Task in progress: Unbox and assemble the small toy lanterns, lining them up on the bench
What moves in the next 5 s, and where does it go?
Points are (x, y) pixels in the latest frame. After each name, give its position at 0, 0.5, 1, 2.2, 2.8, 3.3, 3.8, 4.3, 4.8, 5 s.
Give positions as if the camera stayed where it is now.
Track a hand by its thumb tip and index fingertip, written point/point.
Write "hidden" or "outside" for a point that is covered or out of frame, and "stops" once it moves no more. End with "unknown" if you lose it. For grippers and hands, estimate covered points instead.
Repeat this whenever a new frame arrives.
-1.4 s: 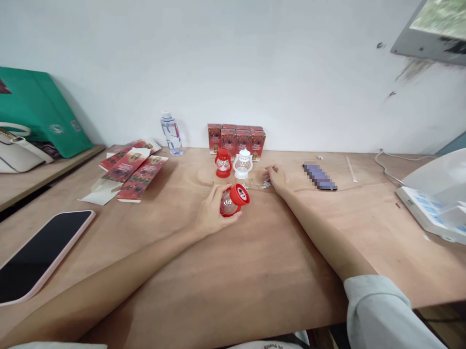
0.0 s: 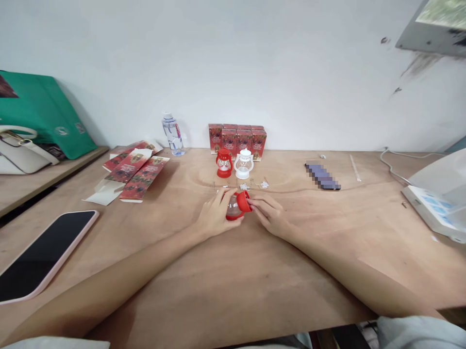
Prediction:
right hand: (256, 208)/(245, 204) (253, 206)/(252, 210) (250, 208)/(252, 211) (249, 211)/(249, 213) (249, 210)/(250, 212) (247, 210)/(248, 213) (246, 210)/(247, 214) (248, 210)/(249, 213) stops

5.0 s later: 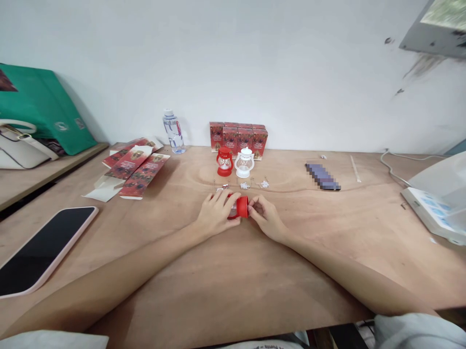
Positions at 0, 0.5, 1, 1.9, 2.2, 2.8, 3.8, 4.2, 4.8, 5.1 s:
red toy lantern: (234, 207) (234, 206) (235, 206) (225, 201) (224, 195) (232, 201) (234, 204) (235, 205) (234, 208) (240, 215)
left hand: (237, 214)/(238, 196) (236, 214)/(238, 196) (235, 213)/(238, 196) (239, 208)/(249, 209) (230, 202)/(236, 190) (240, 211)/(234, 187) (240, 211)/(237, 192) (240, 212)/(237, 193) (241, 212)/(240, 195) (242, 220)/(250, 216)
right hand: (248, 208)/(251, 209) (249, 206)/(249, 209) (250, 202)/(248, 207) (245, 208)/(241, 207) (244, 210)/(239, 207) (242, 210)/(241, 208) (258, 180)/(259, 173) unknown

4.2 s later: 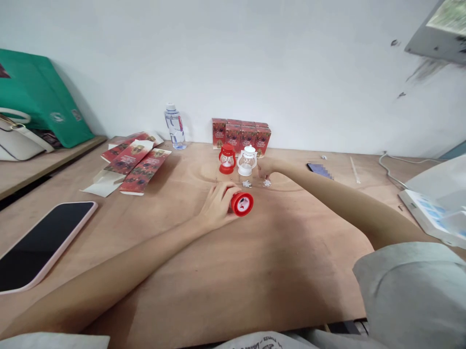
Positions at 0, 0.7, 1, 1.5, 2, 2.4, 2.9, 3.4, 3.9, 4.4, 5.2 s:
red toy lantern: (240, 203) (239, 206) (245, 213) (257, 208) (276, 154) (264, 161) stops
red printed lantern box: (219, 133) (219, 133) (219, 133) (219, 133) (219, 133) (219, 133) (219, 133) (215, 136) (192, 125) (245, 194) (238, 203)
left hand: (243, 210)/(241, 191) (244, 210)/(244, 194) (246, 219)/(255, 215) (252, 230)/(267, 232) (248, 222)/(243, 223) (247, 222)/(242, 223) (248, 223)/(243, 223) (247, 223)/(242, 226) (248, 216)/(251, 216) (247, 208)/(251, 190) (239, 201)/(239, 192)

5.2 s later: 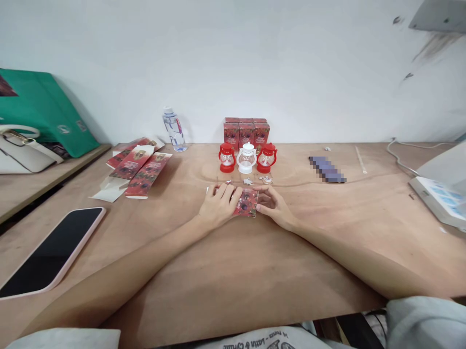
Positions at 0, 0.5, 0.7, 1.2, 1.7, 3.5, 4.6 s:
red printed lantern box: (239, 201) (240, 200) (235, 198) (232, 195) (235, 195) (236, 188) (235, 190)
black and gold toy lantern: hidden hidden hidden (246, 197) (248, 198) (260, 186) (282, 188)
left hand: (239, 199)/(239, 190) (240, 201)/(239, 188) (243, 205)/(234, 185) (242, 203)/(231, 182) (240, 202)/(235, 184) stops
right hand: (255, 207)/(255, 193) (263, 204)/(262, 194) (268, 197)/(266, 194) (255, 215)/(250, 197) (261, 202)/(259, 202) (275, 176)/(272, 179) (289, 166)/(288, 170)

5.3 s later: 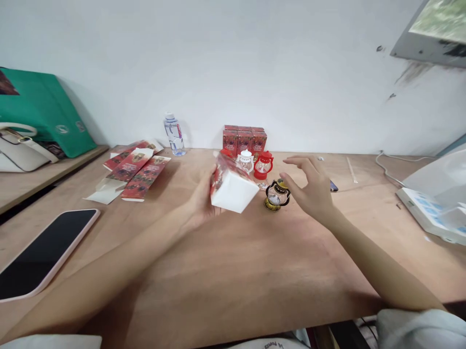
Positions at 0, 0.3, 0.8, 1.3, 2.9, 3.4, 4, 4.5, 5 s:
red printed lantern box: (233, 185) (246, 200) (254, 210) (268, 208) (262, 228) (243, 213) (234, 211) (237, 211) (236, 201)
left hand: (222, 162)/(240, 173) (234, 176)/(255, 188) (246, 187)/(259, 204) (259, 216)/(260, 196) (247, 205)/(257, 193) unknown
right hand: (284, 175)/(282, 163) (275, 214)/(272, 196) (261, 246)/(253, 207) (261, 235)/(274, 191) (291, 171)/(268, 174) (289, 182)/(298, 185) (275, 203)/(285, 190) (274, 194)/(279, 188) (249, 205)/(244, 197)

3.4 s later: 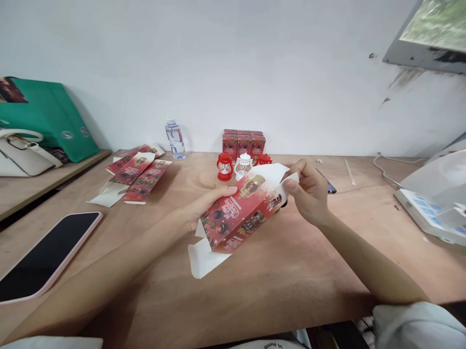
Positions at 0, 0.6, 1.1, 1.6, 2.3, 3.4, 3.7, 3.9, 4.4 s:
red printed lantern box: (241, 213) (232, 212) (236, 211) (235, 201) (164, 141) (146, 161) stops
black and gold toy lantern: (282, 200) (282, 200) (282, 200) (282, 200) (282, 200) (276, 196) (267, 200) (250, 209) (247, 209)
right hand: (285, 183)/(294, 186) (273, 204)/(282, 191) (271, 196)/(276, 189) (247, 206)/(242, 198) (235, 212)/(238, 212) (276, 204)/(288, 178) (260, 213)/(260, 198) (244, 222)/(242, 206) (237, 225)/(240, 211)

